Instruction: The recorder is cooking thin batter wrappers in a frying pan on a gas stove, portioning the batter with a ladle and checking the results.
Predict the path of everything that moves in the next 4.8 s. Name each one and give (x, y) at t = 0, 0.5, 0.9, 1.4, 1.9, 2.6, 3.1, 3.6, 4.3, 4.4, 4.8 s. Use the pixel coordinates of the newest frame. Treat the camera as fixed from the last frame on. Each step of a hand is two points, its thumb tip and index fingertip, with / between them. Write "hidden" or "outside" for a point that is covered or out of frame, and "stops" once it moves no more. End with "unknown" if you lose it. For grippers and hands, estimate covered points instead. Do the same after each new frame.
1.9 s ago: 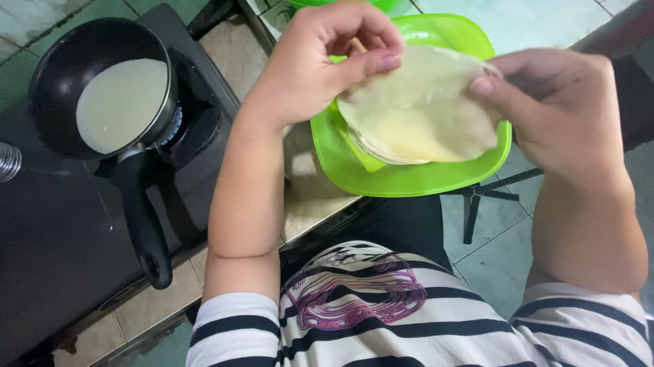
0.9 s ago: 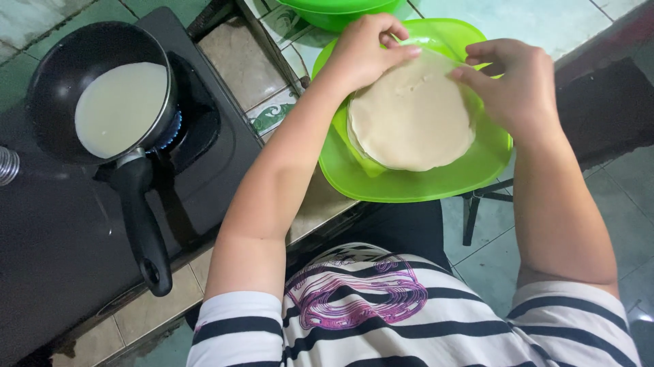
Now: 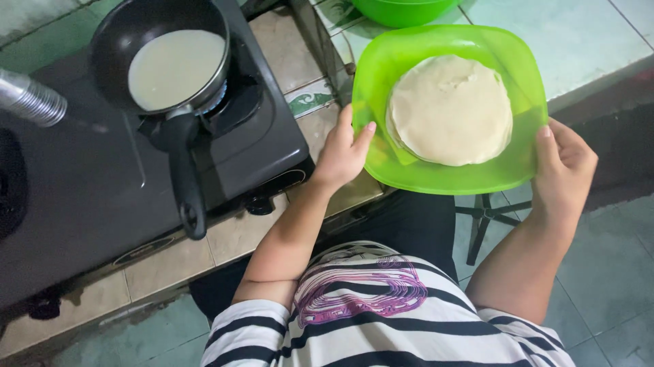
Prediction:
thin round cooked wrapper: (451, 110) (375, 136) (45, 192) outside outside outside stops
square green plate with wrapper stack: (450, 110) (369, 135) (54, 206) outside outside outside stops
large green batter bowl: (405, 10) (405, 10) (405, 10) (405, 10) (405, 10) (405, 10) (405, 10) (405, 10) outside outside outside
left hand: (371, 125)/(361, 106) (307, 219)/(280, 154) (37, 339)/outside outside outside outside outside/(6, 92) (23, 122)/(6, 92) (28, 119)/(33, 101) stops
right hand: (544, 129)/(536, 118) (468, 139)/(469, 111) (324, 82)/(329, 86) (298, 35)/(292, 34) (278, 34)/(280, 38) (285, 38)/(288, 43) (285, 27)/(291, 29) (343, 8)/outside outside outside (355, 8)/outside

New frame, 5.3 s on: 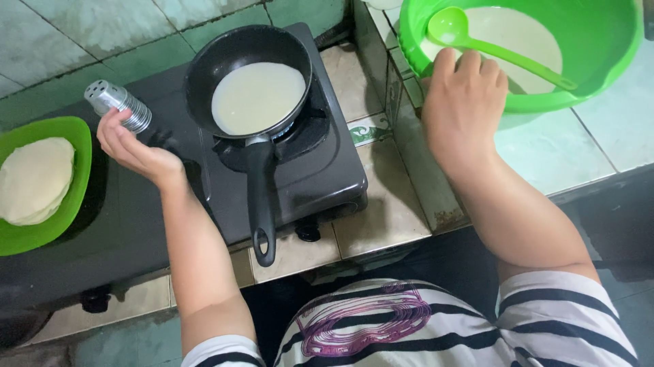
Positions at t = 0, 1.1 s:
large green batter bowl: (521, 43) (510, 66)
left hand: (119, 130)/(131, 115) (145, 116)/(156, 105)
right hand: (432, 82)/(450, 75) (445, 76)/(453, 75)

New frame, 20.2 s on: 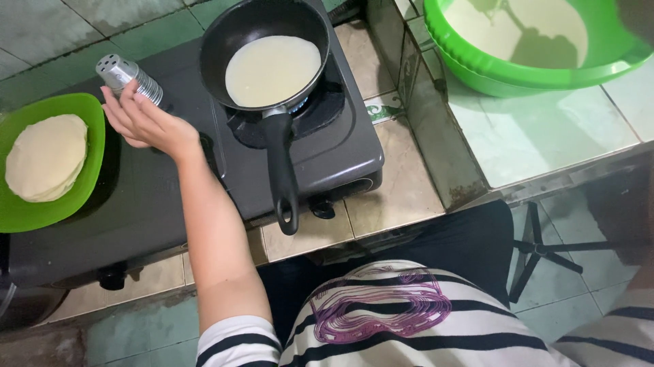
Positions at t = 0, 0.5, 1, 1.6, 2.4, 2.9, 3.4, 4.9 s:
left hand: (137, 100)/(135, 83) (137, 99)/(136, 82) (134, 102)/(133, 86) (136, 97)/(147, 102) (170, 104)/(173, 132) (176, 113)/(176, 136) (160, 105)/(178, 132) (147, 110)/(141, 93)

